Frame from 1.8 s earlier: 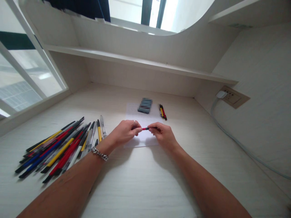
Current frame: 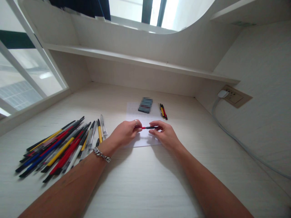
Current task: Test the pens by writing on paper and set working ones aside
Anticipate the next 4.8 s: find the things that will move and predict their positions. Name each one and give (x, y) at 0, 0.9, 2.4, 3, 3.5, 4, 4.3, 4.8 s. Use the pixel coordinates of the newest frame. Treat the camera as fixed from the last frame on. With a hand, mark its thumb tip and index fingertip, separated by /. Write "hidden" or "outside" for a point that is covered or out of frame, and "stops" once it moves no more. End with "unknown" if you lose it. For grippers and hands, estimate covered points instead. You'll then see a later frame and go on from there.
red pen barrel: (142, 128) (140, 127) (133, 124) (135, 124) (134, 124) (135, 125) (134, 124) (136, 125)
black pen grip section: (151, 127) (151, 127) (147, 120) stops
thin ink refill: hidden hidden (140, 123) (141, 123) (142, 124) (146, 123) (151, 123) (146, 124)
left hand: (141, 129)/(141, 129) (137, 130)/(145, 127) (133, 127)/(138, 125) (133, 127)/(137, 125) (134, 126)/(138, 125) (135, 127)/(140, 125) (134, 125)/(138, 121) (137, 126)/(141, 125)
right hand: (151, 129)/(149, 125) (153, 128)/(152, 126) (147, 121)/(145, 119) (153, 121)/(150, 122) (150, 121)/(146, 121) (155, 123)/(151, 123) (158, 123)/(155, 123) (149, 122)/(146, 122)

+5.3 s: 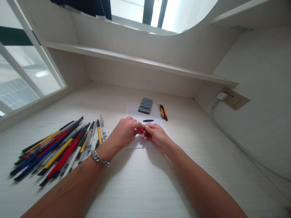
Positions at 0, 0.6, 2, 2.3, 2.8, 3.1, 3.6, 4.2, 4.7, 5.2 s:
red pen barrel: (140, 130) (138, 127) (144, 126) (146, 131) (146, 133) (145, 133) (145, 128) (141, 123) (142, 126) (142, 126)
left hand: (144, 131)/(145, 130) (135, 128)/(141, 127) (137, 127)/(140, 125) (138, 130)/(140, 128) (137, 126)/(139, 126) (137, 126)/(139, 126) (143, 129)/(145, 129) (139, 125)/(142, 125) (138, 127)/(142, 127) (139, 127)/(143, 127)
right hand: (142, 125)/(142, 130) (152, 127)/(147, 125) (153, 127)/(151, 126) (155, 130)/(152, 129) (157, 127)/(154, 127) (153, 133)/(152, 131) (150, 127)/(147, 126) (152, 128)/(149, 128) (152, 124)/(149, 124) (149, 125)/(147, 124)

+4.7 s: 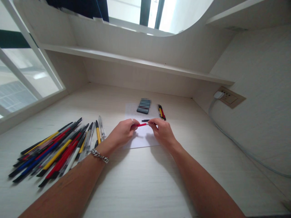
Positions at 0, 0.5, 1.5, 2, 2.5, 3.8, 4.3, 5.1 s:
red pen barrel: (140, 125) (140, 126) (138, 122) (136, 123) (135, 122) (135, 125) (135, 125) (136, 127)
small pen spring: (147, 123) (147, 123) (147, 123) (147, 123) (147, 123) (147, 124) (153, 120) (147, 125)
right hand: (151, 124)/(148, 124) (147, 125)/(145, 123) (155, 125)/(153, 127) (155, 125)/(153, 127) (155, 122)/(151, 123) (149, 124)/(147, 124) (155, 122)/(154, 121) (149, 126)/(146, 126)

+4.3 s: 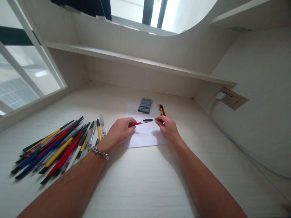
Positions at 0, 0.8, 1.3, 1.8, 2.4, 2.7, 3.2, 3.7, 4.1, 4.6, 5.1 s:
red pen barrel: (136, 124) (137, 127) (134, 123) (135, 123) (135, 124) (136, 125) (136, 126) (136, 125) (136, 125) (138, 125) (142, 128)
black pen grip section: (148, 120) (148, 120) (148, 120) (155, 120) (157, 123) (156, 123) (156, 124) (158, 123) (158, 124) (155, 125) (152, 126)
small pen spring: (154, 120) (149, 125) (147, 121) (147, 120) (148, 122) (149, 123) (148, 124) (149, 124) (149, 125) hidden hidden
left hand: (135, 127)/(138, 125) (137, 128)/(139, 128) (134, 125)/(136, 125) (135, 125)/(136, 125) (136, 127)/(137, 126) (135, 127)/(137, 127) (136, 128)/(139, 127) (135, 127)/(138, 126) (136, 127)/(138, 126) (137, 128)/(140, 127) (141, 129)/(144, 130)
right hand: (157, 121)/(155, 121) (150, 126)/(147, 126) (153, 120)/(151, 118) (158, 122)/(156, 121) (160, 124)/(157, 123) (159, 125)/(156, 124) (159, 125)/(156, 124) (161, 124)/(158, 123) (161, 125)/(158, 123) (158, 126)/(155, 125) (154, 127)/(152, 128)

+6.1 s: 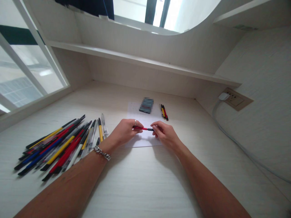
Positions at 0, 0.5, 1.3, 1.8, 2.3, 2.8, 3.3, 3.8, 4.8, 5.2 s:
red pen barrel: (142, 128) (142, 129) (142, 128) (146, 123) (152, 123) (185, 117) (184, 117) (175, 122) (146, 127) (146, 126)
black pen grip section: (151, 130) (150, 129) (150, 130) (157, 125) (165, 128) (173, 132) (173, 132) (163, 127) (133, 132) (134, 132)
left hand: (141, 130)/(144, 128) (142, 131)/(144, 129) (141, 130)/(143, 128) (141, 124)/(142, 121) (144, 128)/(144, 119) (138, 126)/(138, 124) (130, 128)/(137, 124) (131, 135)/(138, 124) (128, 140)/(135, 128) (128, 140)/(134, 128)
right hand: (153, 127)/(150, 127) (152, 127)/(152, 134) (151, 126)/(153, 136) (159, 121)/(159, 130) (153, 126)/(151, 126) (189, 108)/(183, 118) (190, 108)/(182, 118) (178, 110)/(169, 121) (134, 130)/(135, 132) (134, 131)/(135, 133)

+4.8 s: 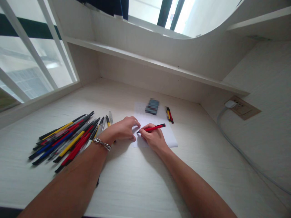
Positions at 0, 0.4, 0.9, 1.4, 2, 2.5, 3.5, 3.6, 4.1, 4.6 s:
red pen barrel: (154, 128) (154, 128) (171, 124) (162, 122) (161, 123) (159, 127) (175, 118) (175, 119) (173, 118) (172, 117)
black pen grip section: (141, 131) (142, 132) (154, 123) (150, 123) (149, 122) (147, 121) (171, 111) stops
left hand: (135, 139)/(141, 128) (135, 139)/(141, 127) (147, 129)/(146, 123) (148, 124)/(148, 124) (148, 124)/(146, 123) (146, 122)/(145, 120) (145, 127)/(145, 124) stops
right hand: (142, 130)/(142, 132) (142, 131)/(142, 133) (158, 118)/(158, 123) (175, 116)/(169, 120) (170, 119)/(165, 125) (166, 129)/(162, 129) (177, 122)/(176, 122) (174, 123)/(175, 122) (172, 123)/(173, 119) (170, 122)/(173, 118)

